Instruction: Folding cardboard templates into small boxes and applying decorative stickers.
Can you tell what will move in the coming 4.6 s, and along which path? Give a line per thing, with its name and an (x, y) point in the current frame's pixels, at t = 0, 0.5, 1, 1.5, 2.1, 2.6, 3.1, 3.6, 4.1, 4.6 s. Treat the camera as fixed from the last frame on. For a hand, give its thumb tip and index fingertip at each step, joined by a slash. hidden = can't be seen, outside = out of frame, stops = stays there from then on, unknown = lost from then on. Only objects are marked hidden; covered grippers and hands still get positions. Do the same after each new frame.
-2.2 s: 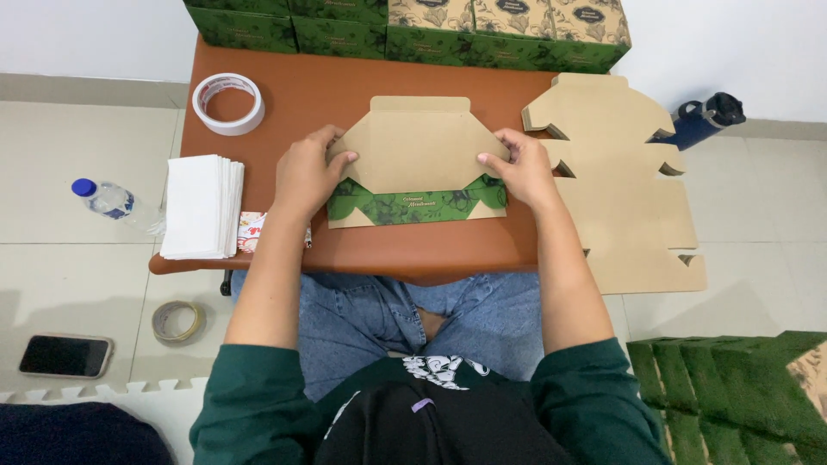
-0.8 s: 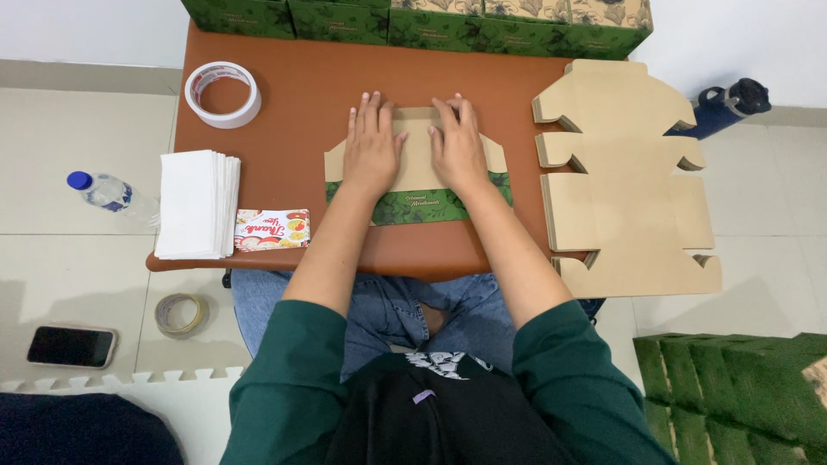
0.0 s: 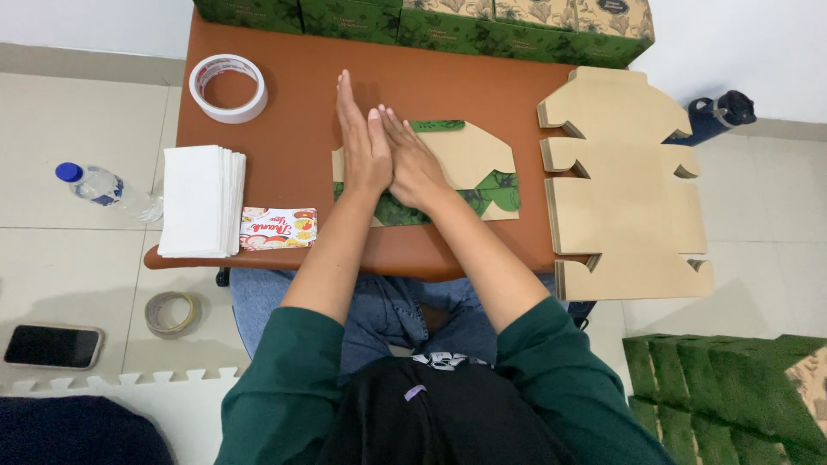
green and brown cardboard box template: (429, 173) (424, 170) (421, 165) (418, 165) (422, 171) (436, 173) (438, 171) (443, 156) (382, 148) (402, 154)
left hand: (374, 116)/(345, 77) (433, 157)/(433, 140) (423, 147)/(424, 112) (407, 142)/(403, 102) (385, 158)/(370, 131) (437, 169)/(421, 138) (439, 138)/(430, 109) (383, 78)/(388, 72) (260, 133)/(253, 125) (257, 160)/(244, 137)
right hand: (375, 159)/(375, 116) (471, 156)/(494, 125) (452, 178)/(471, 121) (429, 137)/(435, 103) (430, 136)/(431, 108) (444, 133)/(432, 108) (440, 189)/(450, 155) (459, 226)/(462, 204) (439, 173)/(453, 152) (518, 173)/(518, 159)

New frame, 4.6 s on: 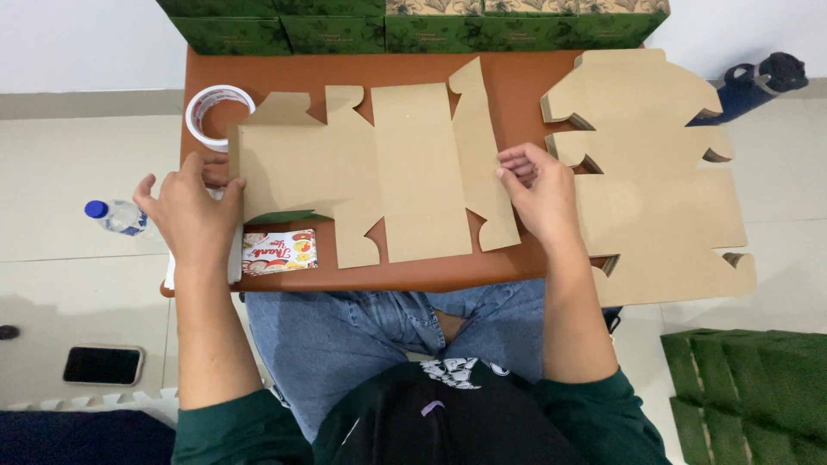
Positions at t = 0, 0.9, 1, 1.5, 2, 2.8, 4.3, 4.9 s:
green and brown cardboard box template: (377, 168) (364, 170) (367, 171) (364, 169) (367, 170) (398, 160) (401, 151) (399, 148)
left hand: (237, 187)/(221, 167) (449, 198)/(480, 188) (444, 191)/(478, 172) (454, 191)/(482, 184) (459, 190)/(485, 184) (423, 274)/(417, 188) (389, 185)/(417, 174) (397, 265)/(400, 216)
right hand: (501, 176)/(499, 162) (513, 236)/(511, 203) (505, 228)/(512, 186) (484, 230)/(459, 203) (495, 228)/(486, 205) (499, 229)/(507, 202) (411, 215)/(411, 215) (404, 202)/(404, 197)

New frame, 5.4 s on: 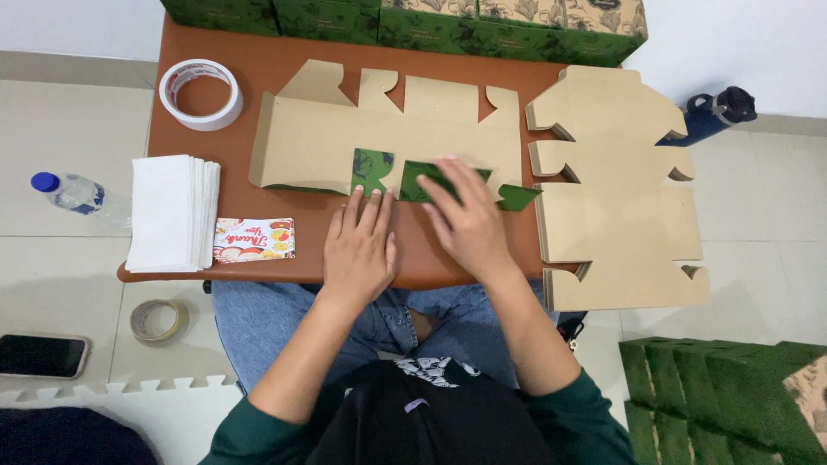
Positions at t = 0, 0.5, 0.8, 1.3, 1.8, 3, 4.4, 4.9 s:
green and brown cardboard box template: (393, 139) (398, 149) (373, 155) (376, 163) (373, 159) (371, 161) stops
left hand: (392, 237)/(390, 190) (399, 225)/(364, 177) (433, 233)/(386, 181) (444, 252)/(428, 196) (449, 285)/(429, 193) (438, 249)/(422, 184) (443, 250)/(415, 195) (443, 250)/(417, 194)
right hand: (430, 200)/(420, 178) (490, 236)/(503, 195) (427, 265)/(424, 245) (482, 232)/(508, 196) (457, 275)/(456, 238) (446, 243)/(454, 209) (411, 168)/(404, 137) (393, 141)/(386, 117)

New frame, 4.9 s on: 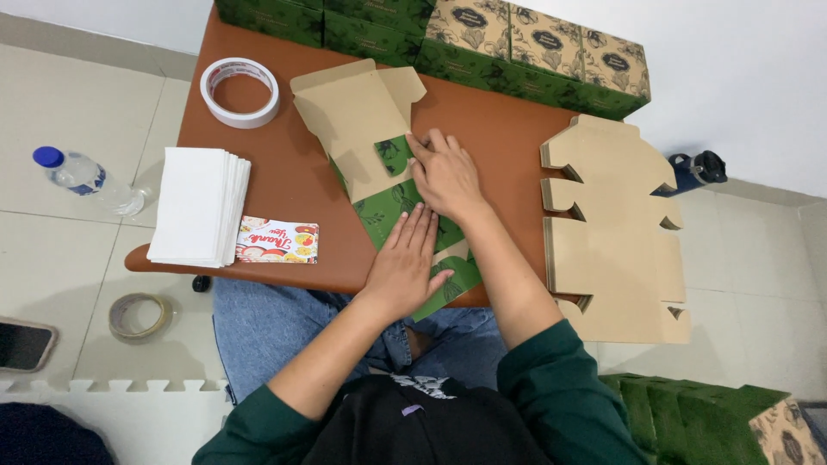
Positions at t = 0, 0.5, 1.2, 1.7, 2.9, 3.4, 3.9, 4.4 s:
green and brown cardboard box template: (388, 181) (403, 181) (423, 177) (415, 165) (414, 165) (417, 191) (434, 181) (449, 182)
left hand: (455, 272)/(434, 216) (488, 249)/(475, 198) (426, 223)/(426, 225) (436, 219)/(430, 219) (444, 246)/(439, 250) (381, 321)/(383, 259) (410, 292)/(411, 280) (387, 275)/(393, 275)
right hand: (414, 164)/(408, 142) (530, 234)/(526, 201) (471, 288)/(472, 286) (460, 253)/(463, 251) (518, 219)/(490, 208) (478, 284)/(453, 261) (469, 245)/(467, 243) (471, 230)/(474, 226)

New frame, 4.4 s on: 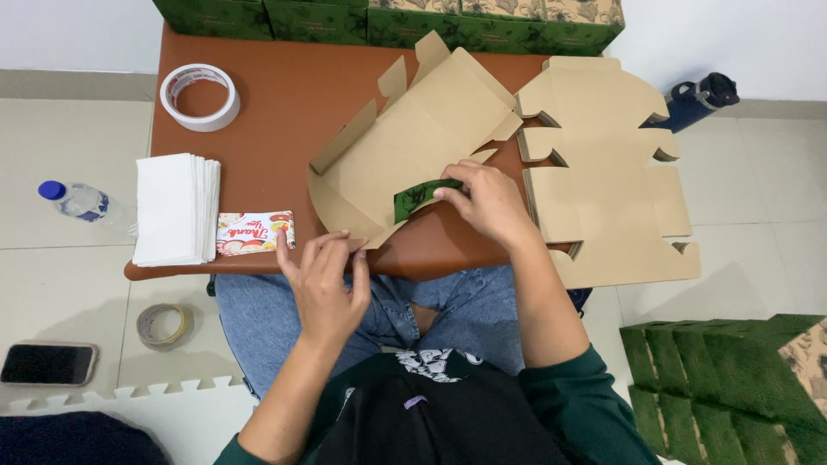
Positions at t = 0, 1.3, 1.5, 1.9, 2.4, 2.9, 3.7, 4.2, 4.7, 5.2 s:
green and brown cardboard box template: (407, 149) (408, 143) (406, 145) (406, 145) (400, 143) (399, 141) (386, 150) (389, 152) (392, 137) (406, 137)
left hand: (357, 248)/(363, 247) (385, 215)/(395, 210) (384, 211)/(394, 205) (381, 209)/(386, 201) (383, 206)/(385, 200) (384, 210)/(384, 205) (428, 248)/(424, 218) (333, 200)/(355, 186) (373, 196)/(378, 200) (402, 204)/(401, 200)
right hand: (441, 194)/(444, 190) (434, 196)/(428, 203) (432, 198)/(419, 189) (484, 178)/(467, 167) (444, 193)/(435, 196) (426, 191)/(422, 191) (454, 183)/(439, 189) (442, 230)/(434, 232) (443, 227)/(437, 220) (438, 211)/(429, 200)

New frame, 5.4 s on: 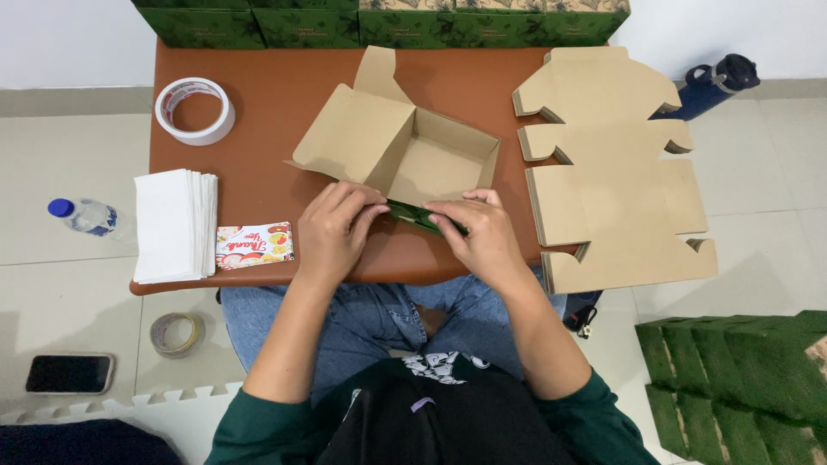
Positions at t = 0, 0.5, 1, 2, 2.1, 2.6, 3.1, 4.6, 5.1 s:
green and brown cardboard box template: (401, 145) (402, 148) (401, 147) (414, 150) (415, 151) (420, 147) stops
Thank You sticker: (253, 244) (253, 244) (253, 244) (253, 244) (253, 244) (253, 244) (244, 251) (396, 198) (436, 176)
left hand: (383, 206)/(381, 207) (400, 208)/(402, 211) (401, 211)/(410, 210) (382, 225)/(384, 222) (381, 226)/(380, 222) (365, 242)/(362, 215) (265, 302)/(239, 274) (364, 207)/(373, 208) (394, 171)/(390, 168)
right hand: (436, 219)/(426, 210) (432, 221)/(422, 212) (427, 224)/(415, 208) (464, 216)/(446, 213) (466, 216)/(447, 213) (436, 225)/(437, 205) (270, 275)/(255, 255) (420, 167)/(416, 136) (474, 161)/(471, 151)

